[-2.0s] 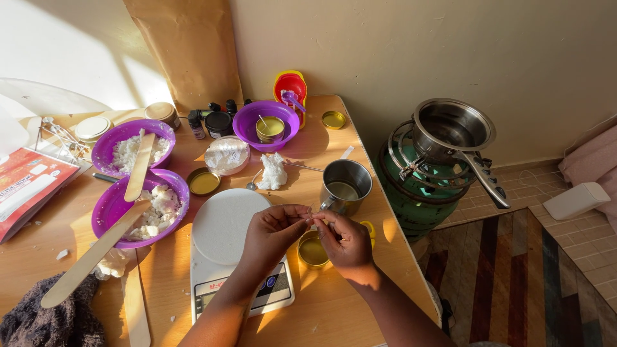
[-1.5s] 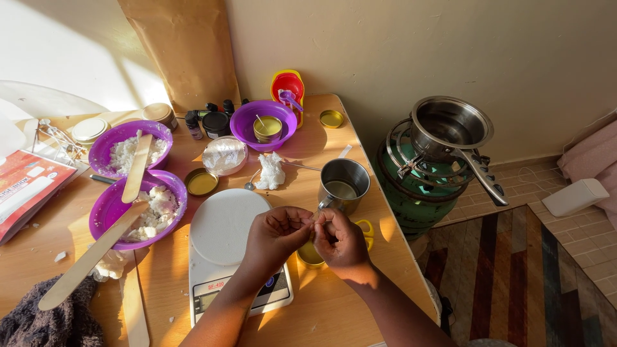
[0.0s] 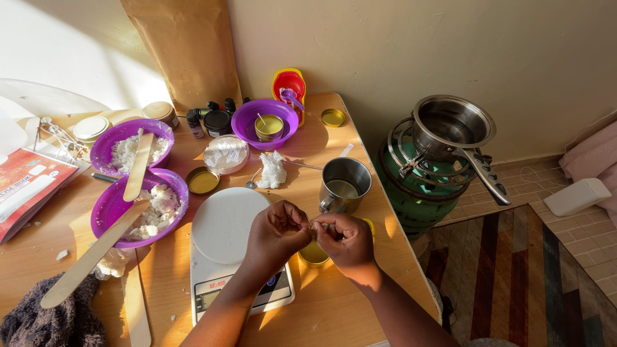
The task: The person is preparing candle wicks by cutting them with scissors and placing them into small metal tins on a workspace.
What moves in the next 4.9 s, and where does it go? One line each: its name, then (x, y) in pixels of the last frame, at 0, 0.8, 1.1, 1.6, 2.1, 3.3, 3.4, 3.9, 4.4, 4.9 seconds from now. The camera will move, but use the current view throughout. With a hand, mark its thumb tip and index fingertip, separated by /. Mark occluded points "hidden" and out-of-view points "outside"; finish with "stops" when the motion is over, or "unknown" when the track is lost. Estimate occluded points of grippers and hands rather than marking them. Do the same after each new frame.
small clear adhesive sticker strip: (311, 226) (333, 213) (329, 212) (323, 215) (322, 220) (314, 223) stops
left hand: (312, 231)/(302, 225) (300, 221)/(293, 212) (295, 215)/(298, 197) (300, 209)/(298, 196) (298, 214)/(298, 211) (318, 228)/(310, 219) (323, 229)/(316, 219) (325, 231)/(320, 214) (321, 231)/(315, 220) (315, 224)/(310, 218)
right hand: (317, 226)/(311, 225) (335, 213)/(330, 213) (334, 210)/(329, 211) (327, 215)/(327, 212) (324, 217)/(319, 217) (318, 218)/(315, 227) (320, 216)/(318, 225) (321, 216)/(321, 225) (320, 218)/(315, 226) (319, 221)/(311, 224)

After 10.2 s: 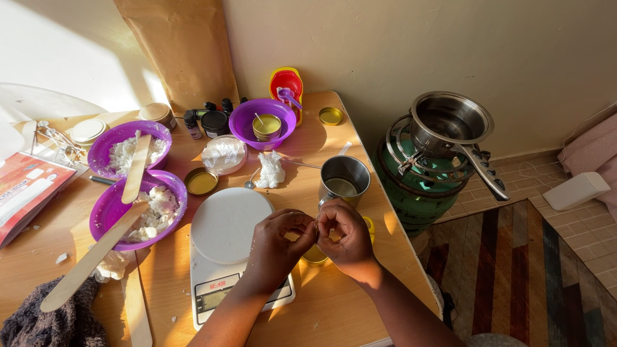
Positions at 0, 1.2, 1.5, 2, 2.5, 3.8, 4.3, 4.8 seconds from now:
left hand: (314, 227)/(315, 226) (309, 226)/(305, 227) (303, 223)/(301, 224) (284, 209)/(286, 211) (300, 214)/(303, 213) (302, 216)/(301, 216) (301, 210)/(301, 209) (317, 224)/(307, 216)
right hand: (318, 226)/(320, 227) (316, 225)/(318, 232) (316, 227)/(317, 232) (315, 229)/(319, 235) (316, 225)/(323, 231) (310, 223)/(310, 230) (319, 216)/(314, 221) (315, 217)/(311, 214)

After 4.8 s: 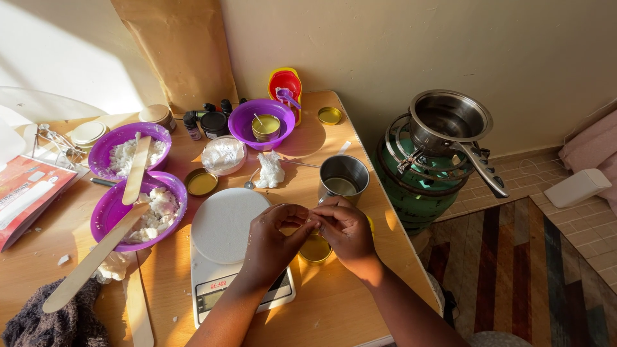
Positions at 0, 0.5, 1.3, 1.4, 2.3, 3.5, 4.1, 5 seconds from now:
left hand: (316, 223)/(306, 216) (309, 219)/(307, 218) (290, 206)/(290, 207) (296, 210)/(299, 210) (305, 214)/(306, 205) (304, 212)/(298, 210) (280, 224)/(295, 230) (311, 221)/(313, 221)
right hand: (314, 217)/(310, 214) (316, 216)/(315, 219) (311, 228)/(314, 234) (316, 222)/(314, 221) (319, 212)/(320, 200) (314, 219)/(313, 214) (317, 215)/(314, 212) (317, 217)/(316, 224)

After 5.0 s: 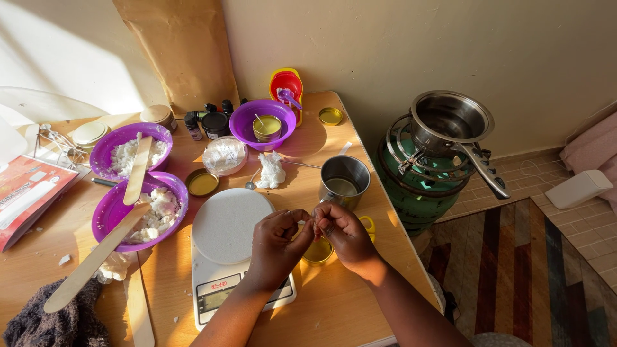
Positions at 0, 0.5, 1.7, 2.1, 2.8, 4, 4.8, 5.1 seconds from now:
left hand: (312, 223)/(314, 222) (298, 215)/(300, 213) (309, 214)/(309, 223) (318, 218)/(318, 223) (308, 219)/(306, 239) (301, 206)/(308, 212) (307, 217)/(312, 225) (316, 215)/(318, 231)
right hand: (318, 218)/(317, 225) (309, 230)/(310, 238) (322, 221)/(322, 224) (313, 223)/(311, 219) (332, 214)/(330, 229) (324, 203)/(317, 213) (322, 212)/(323, 226) (337, 208)/(333, 220)

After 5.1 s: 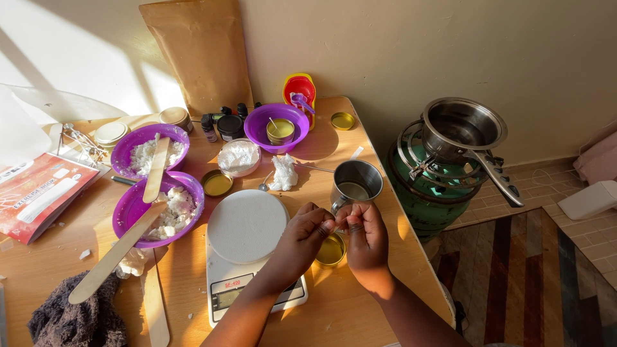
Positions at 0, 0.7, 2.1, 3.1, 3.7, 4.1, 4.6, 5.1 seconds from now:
small clear adhesive sticker strip: (337, 226) (340, 232) (327, 217) (329, 221) (333, 223) (332, 223) (334, 228) (332, 229)
left hand: (333, 217)/(334, 233) (332, 229)/(322, 246) (340, 222)/(339, 213) (337, 224)/(331, 222) (340, 221)/(343, 226) (326, 222)/(320, 221) (328, 224)/(325, 229) (329, 227)/(324, 235)
right hand: (353, 211)/(348, 222) (349, 210)/(345, 222) (340, 213)/(334, 208) (332, 217)/(328, 215) (340, 207)/(339, 212) (345, 203)/(344, 211) (342, 213)/(345, 222) (339, 219)/(339, 226)

